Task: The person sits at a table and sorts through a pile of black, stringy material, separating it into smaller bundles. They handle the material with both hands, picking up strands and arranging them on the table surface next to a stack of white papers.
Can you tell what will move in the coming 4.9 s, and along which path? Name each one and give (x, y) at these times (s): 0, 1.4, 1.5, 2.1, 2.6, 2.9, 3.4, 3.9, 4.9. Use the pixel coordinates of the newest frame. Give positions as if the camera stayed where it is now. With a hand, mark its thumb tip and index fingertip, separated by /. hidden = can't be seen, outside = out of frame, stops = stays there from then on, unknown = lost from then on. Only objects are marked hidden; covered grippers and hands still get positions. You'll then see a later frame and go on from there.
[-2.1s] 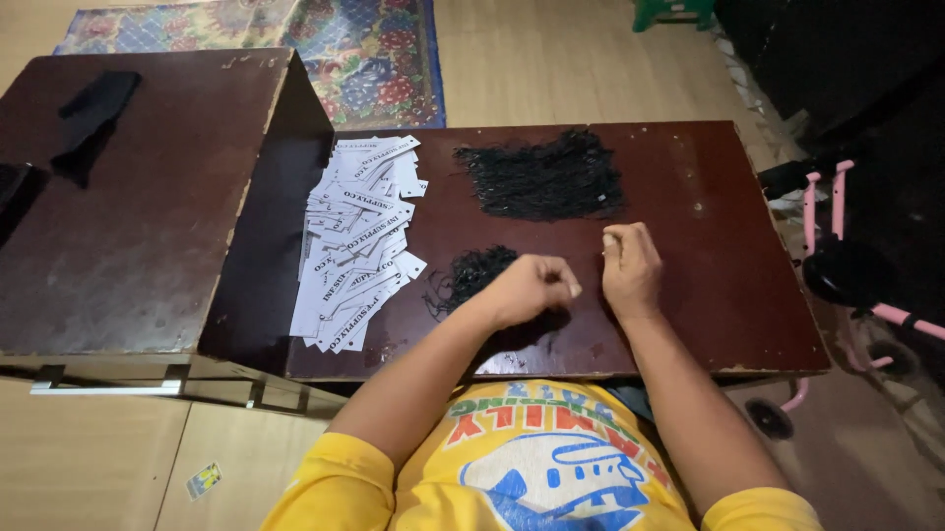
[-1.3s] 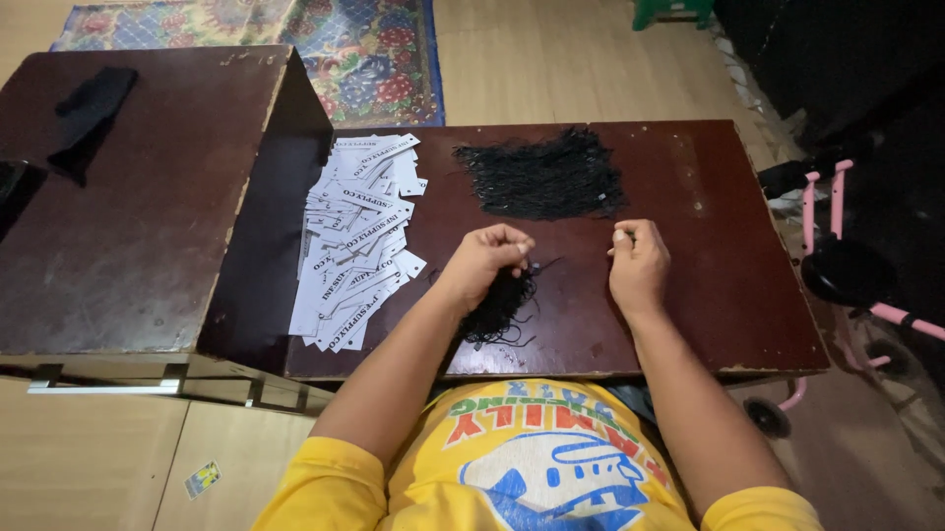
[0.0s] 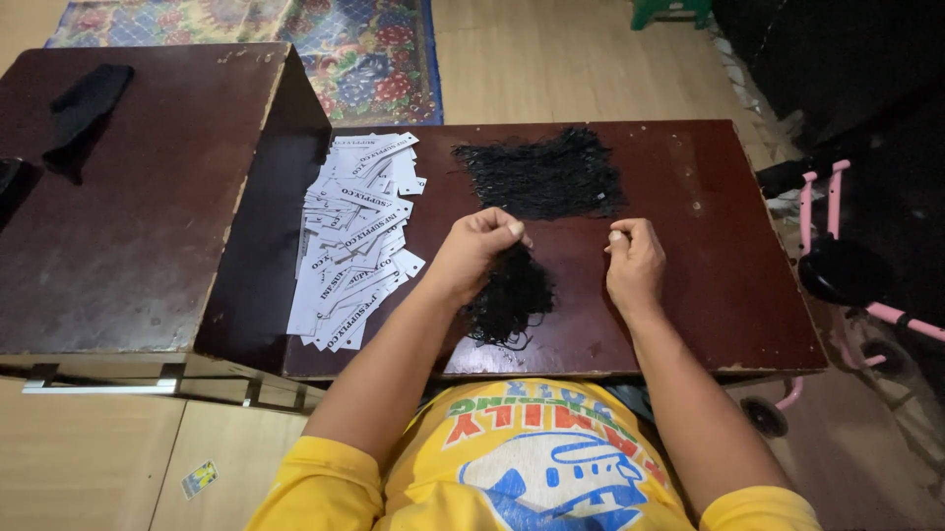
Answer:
left hand: (529, 228)/(526, 229) (526, 244)/(524, 249) (522, 238)/(519, 243) (534, 264)/(541, 231) (514, 263)/(505, 259) (542, 276)/(534, 273) (512, 240)/(517, 213) (498, 244)/(506, 219) (565, 262)/(563, 209)
right hand: (620, 236)/(615, 231) (610, 237)/(607, 232) (610, 237)/(606, 233) (626, 234)/(623, 230) (623, 235)/(620, 226) (585, 249)/(573, 241) (639, 233)/(633, 223) (651, 232)/(646, 222) (592, 238)/(587, 236)

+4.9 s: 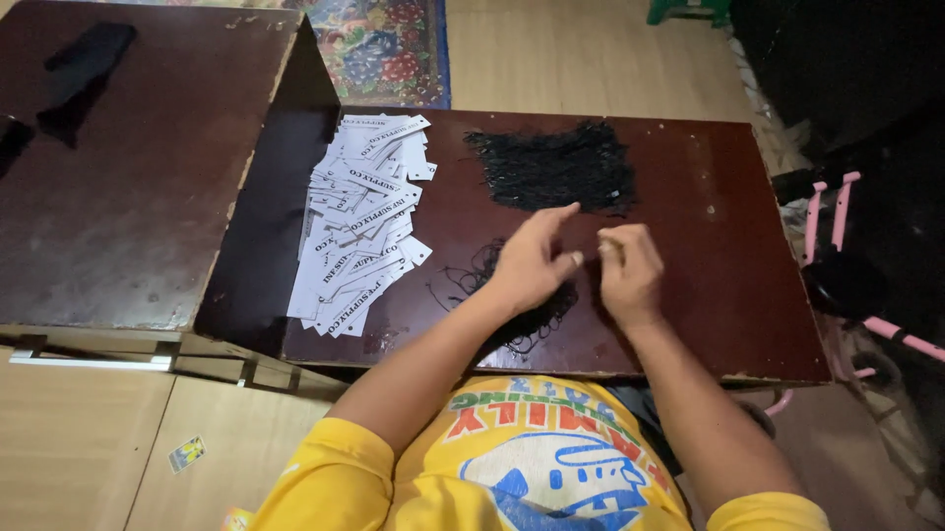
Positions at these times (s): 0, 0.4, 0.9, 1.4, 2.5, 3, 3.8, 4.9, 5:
single black string: (596, 229) (602, 234) (558, 214) (558, 220) (548, 225) (546, 226) (536, 218) (545, 221) (546, 222)
left hand: (577, 260)/(579, 205) (576, 245)/(584, 244) (501, 213)/(498, 213) (492, 216)/(492, 215) (482, 217)/(472, 216) (481, 215)/(470, 213) (471, 220)/(471, 213) (480, 229)/(478, 214) (483, 229)/(479, 210)
right hand: (607, 237)/(603, 234) (634, 221)/(631, 217) (627, 221)/(623, 219) (629, 228)/(629, 224) (607, 237)/(607, 230) (609, 236)/(610, 229) (605, 240)/(593, 224) (593, 244)/(609, 234) (595, 243)/(613, 233)

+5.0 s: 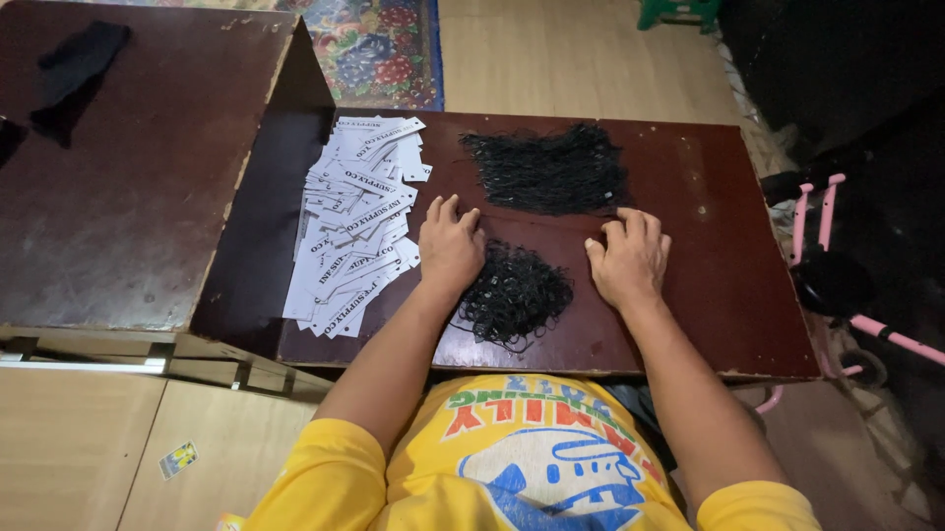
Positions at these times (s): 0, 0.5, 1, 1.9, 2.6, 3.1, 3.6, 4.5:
right hand: (589, 244)/(607, 234) (586, 240)/(606, 217) (589, 244)/(606, 215) (560, 271)/(566, 252) (550, 292)/(562, 257) (551, 287)/(574, 267) (553, 275)/(568, 272) (583, 252)/(578, 246)

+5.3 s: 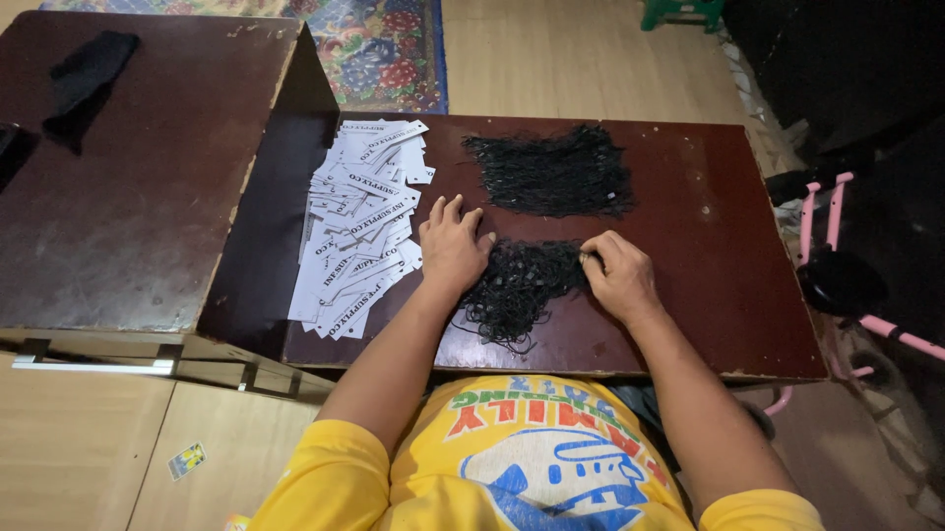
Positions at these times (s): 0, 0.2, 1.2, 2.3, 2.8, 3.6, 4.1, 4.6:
tangled clump of black strings: (517, 288) (518, 287) (517, 287) (518, 288) (519, 288) (519, 287) (523, 290) (513, 308)
left hand: (491, 237)/(478, 212) (492, 237)/(478, 213) (492, 238)/(479, 213) (491, 239)/(479, 214) (491, 239)/(479, 214) (492, 239)/(479, 214) (511, 237)/(499, 214) (561, 267)/(576, 209)
right hand: (587, 256)/(583, 250) (592, 253)/(584, 244) (584, 251)/(589, 249) (582, 252)/(586, 255) (595, 248)/(588, 242) (599, 247)/(594, 238) (591, 247)/(591, 249) (559, 257)/(550, 257)

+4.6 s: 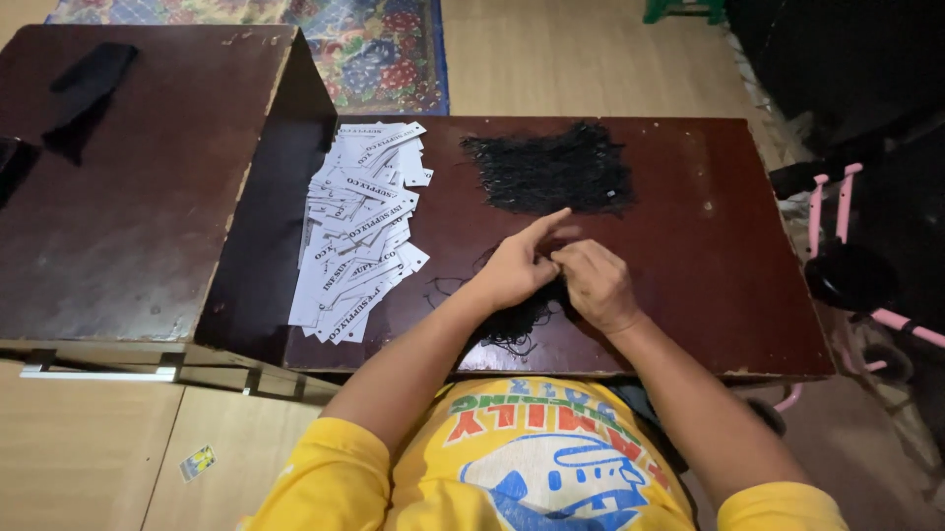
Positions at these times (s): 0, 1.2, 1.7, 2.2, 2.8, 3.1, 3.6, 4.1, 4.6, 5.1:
tangled clump of black strings: (514, 308) (512, 296) (503, 295) (504, 291) (513, 245) (517, 204) (514, 185) (505, 188) (494, 188) (476, 172)
single black string: hidden (558, 237) (548, 234) (555, 234) (578, 194) (574, 194) (568, 193) (576, 193) (539, 205) (585, 241)
left hand: (561, 266)/(575, 208) (504, 237)/(507, 238) (494, 228)/(495, 231) (495, 238)/(494, 221) (576, 216)/(586, 192) (580, 202)/(579, 158) (543, 219)/(545, 223) (526, 218)/(528, 217) (502, 200)/(504, 204) (557, 258)/(561, 255)
right hand: (558, 256)/(549, 256) (619, 234)/(617, 227) (608, 238)/(604, 231) (619, 235)/(616, 227) (587, 189)/(580, 185) (563, 182)/(560, 180) (606, 167)/(598, 163) (626, 174)/(620, 170) (591, 221)/(580, 218) (616, 234)/(610, 229)

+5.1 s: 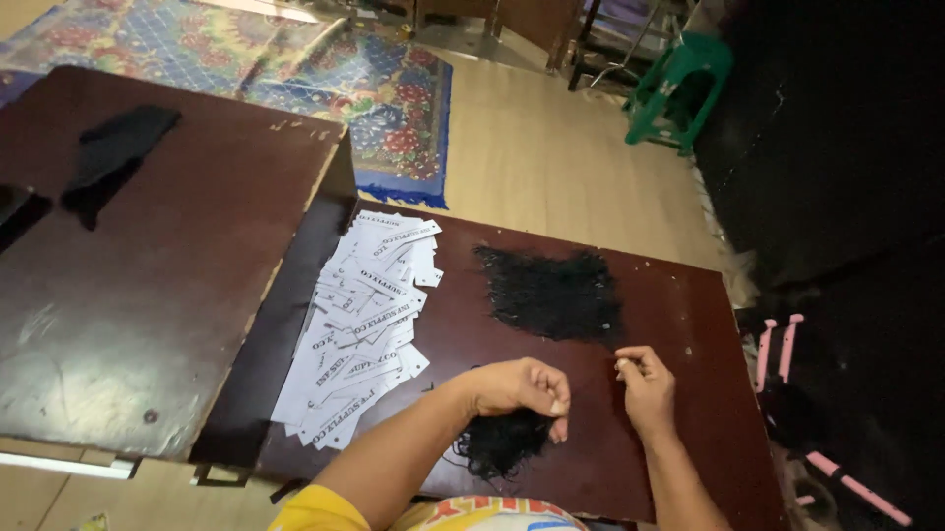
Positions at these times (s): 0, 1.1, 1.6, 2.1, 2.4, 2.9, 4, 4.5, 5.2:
single black string: (594, 381) (582, 313) (579, 342) (582, 343) (587, 350) (584, 346) (582, 335) (565, 332) (556, 331)
left hand: (563, 417)/(568, 412) (520, 330)/(522, 327) (516, 345)/(514, 340) (513, 346)/(518, 344) (513, 350)/(515, 348) (517, 343)/(521, 336) (519, 339)/(518, 336) (498, 319)/(492, 317) (489, 323)/(478, 321)
right hand: (625, 363)/(619, 356) (651, 307)/(646, 298) (647, 353)/(644, 343) (654, 354)/(653, 347) (662, 356)/(660, 349) (660, 355)/(661, 347) (649, 340)/(650, 338) (636, 347)/(639, 342) (623, 347)/(626, 343)

